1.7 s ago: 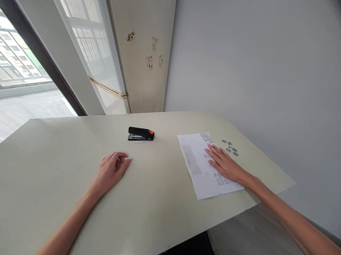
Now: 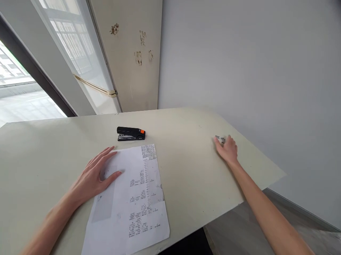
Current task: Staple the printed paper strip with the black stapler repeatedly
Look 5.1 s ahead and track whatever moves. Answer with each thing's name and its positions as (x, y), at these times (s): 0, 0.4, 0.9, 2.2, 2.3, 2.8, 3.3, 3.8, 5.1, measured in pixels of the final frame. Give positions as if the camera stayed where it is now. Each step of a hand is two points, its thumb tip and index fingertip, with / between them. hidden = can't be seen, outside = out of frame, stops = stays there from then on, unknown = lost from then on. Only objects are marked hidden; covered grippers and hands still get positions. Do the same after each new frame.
black stapler with orange button: (131, 134) (131, 134) (131, 137) (194, 168) (196, 167) (195, 167) (193, 166) (195, 168) (194, 165)
bunch of silver staple strips: (222, 140) hidden hidden (151, 135) stops
left hand: (120, 172)/(118, 153) (119, 168)/(116, 153) (118, 168)/(117, 155) (117, 169)/(117, 156) (131, 174)/(133, 163) (165, 179)/(167, 161) (179, 175)/(181, 167) (175, 174)/(174, 172) (152, 131)/(149, 132)
right hand: (215, 139)/(227, 136) (159, 135)/(159, 131) (143, 133)/(143, 130) (205, 160)/(196, 158) (209, 156)/(198, 155) (208, 155)/(199, 154) (205, 155)/(197, 154) (197, 167)/(195, 162) (197, 166)/(195, 160)

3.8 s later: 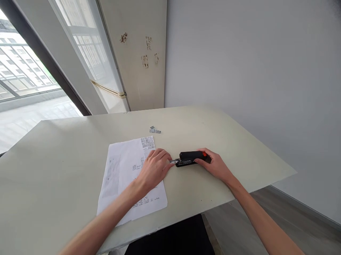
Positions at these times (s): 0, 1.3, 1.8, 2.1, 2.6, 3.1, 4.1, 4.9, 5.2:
small silver staple strip: hidden hidden (150, 123) (155, 135) (168, 161) hidden hidden hidden hidden
left hand: (174, 162)/(173, 161) (156, 125)/(153, 127) (154, 122)/(152, 125) (163, 140)/(167, 145) (168, 155)/(170, 154) (173, 161)/(176, 161) (166, 164)/(168, 160) (181, 162)/(174, 160) (179, 161)/(172, 160)

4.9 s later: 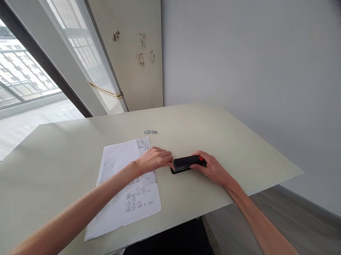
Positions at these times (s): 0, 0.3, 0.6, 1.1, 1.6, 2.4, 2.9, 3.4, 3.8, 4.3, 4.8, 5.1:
printed white paper: (125, 185) (125, 185) (125, 185) (134, 203) (141, 207) (143, 210) stops
black stapler with orange button: (188, 164) (187, 163) (187, 164) (183, 164) (179, 164) (179, 164) (173, 164) stops
left hand: (176, 165)/(169, 163) (174, 164)/(167, 163) (140, 144)/(136, 141) (139, 152)/(134, 156) (146, 156)/(141, 160) (155, 186)/(158, 170) (163, 202)/(169, 180) (164, 199)/(169, 177) (165, 198)/(171, 178) stops
right hand: (190, 164)/(191, 161) (190, 164)/(190, 161) (189, 165)/(189, 162) (183, 167)/(184, 161) (177, 168)/(179, 162) (177, 166)/(179, 160) (167, 149)/(165, 149) (161, 149)/(161, 150) (158, 150)/(162, 150) (159, 151)/(163, 151) (159, 149)/(162, 153) (159, 149)/(162, 154)

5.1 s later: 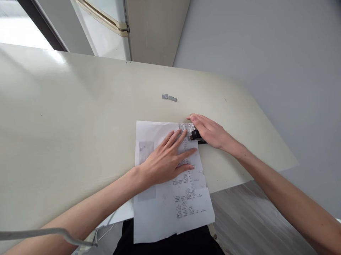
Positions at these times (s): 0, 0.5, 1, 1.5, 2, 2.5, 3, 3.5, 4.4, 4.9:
black stapler with orange button: (201, 137) (200, 137) (200, 137) (200, 137) (198, 137) (195, 136) (204, 136) (206, 139) (201, 115) (202, 115)
left hand: (194, 168)/(197, 150) (194, 168)/(197, 149) (193, 168)/(197, 149) (193, 168)/(197, 150) (194, 168)/(196, 149) (193, 168)/(196, 149) (193, 168)/(197, 149) (192, 168)/(196, 149) (117, 120)/(109, 113) (122, 125)/(111, 122)

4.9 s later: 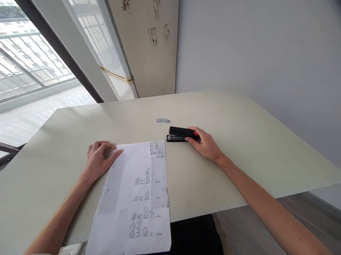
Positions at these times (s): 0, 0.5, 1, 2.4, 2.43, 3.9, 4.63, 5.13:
printed white paper: (134, 196) (133, 205) (157, 203) (246, 147) stops
black stapler with orange button: (183, 135) (182, 135) (182, 135) (179, 134) (179, 134) (174, 140) (172, 148) (178, 139)
small silver staple strip: hidden hidden hidden hidden hidden hidden (146, 139) (137, 139)
left hand: (121, 151)/(116, 149) (122, 156)/(114, 157) (137, 142)/(130, 147) (139, 141)/(142, 144) (139, 142)/(142, 145) (131, 127)/(144, 131) (140, 133)/(147, 133) (133, 133)/(139, 131)
right hand: (187, 138)/(186, 130) (197, 153)/(202, 139) (192, 191)/(186, 168) (182, 137)/(182, 129) (180, 136)/(180, 129) (173, 139)/(175, 138) (173, 139)/(167, 138) (175, 140)/(174, 130)

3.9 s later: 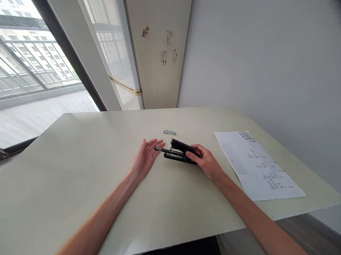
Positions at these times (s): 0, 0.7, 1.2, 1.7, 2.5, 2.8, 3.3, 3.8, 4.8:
printed white paper: (256, 164) (256, 164) (256, 164) (256, 164) (256, 164) (256, 164) (256, 164) (250, 159) (246, 161)
black stapler with orange button: (183, 152) (181, 160) (186, 152) (182, 155) (182, 157) (179, 152) (179, 152) (179, 152) (165, 137)
small silver staple strip: hidden (155, 149) (148, 150) (151, 154) (156, 161) (166, 168) hidden hidden (280, 151)
left hand: (145, 137)/(156, 142) (152, 144)/(159, 144) (145, 143)/(151, 141) (145, 140)/(152, 143) (151, 145)/(166, 151) (157, 150)/(178, 155) (162, 150)/(174, 156) (171, 153)/(167, 147) (165, 141)/(158, 132)
right hand: (185, 152)/(185, 151) (185, 152)/(178, 150) (187, 153)/(185, 143) (185, 160)/(180, 149) (182, 164)/(180, 153) (170, 171)/(166, 163) (257, 146)/(258, 144) (269, 159)/(269, 150) (258, 173)/(254, 161)

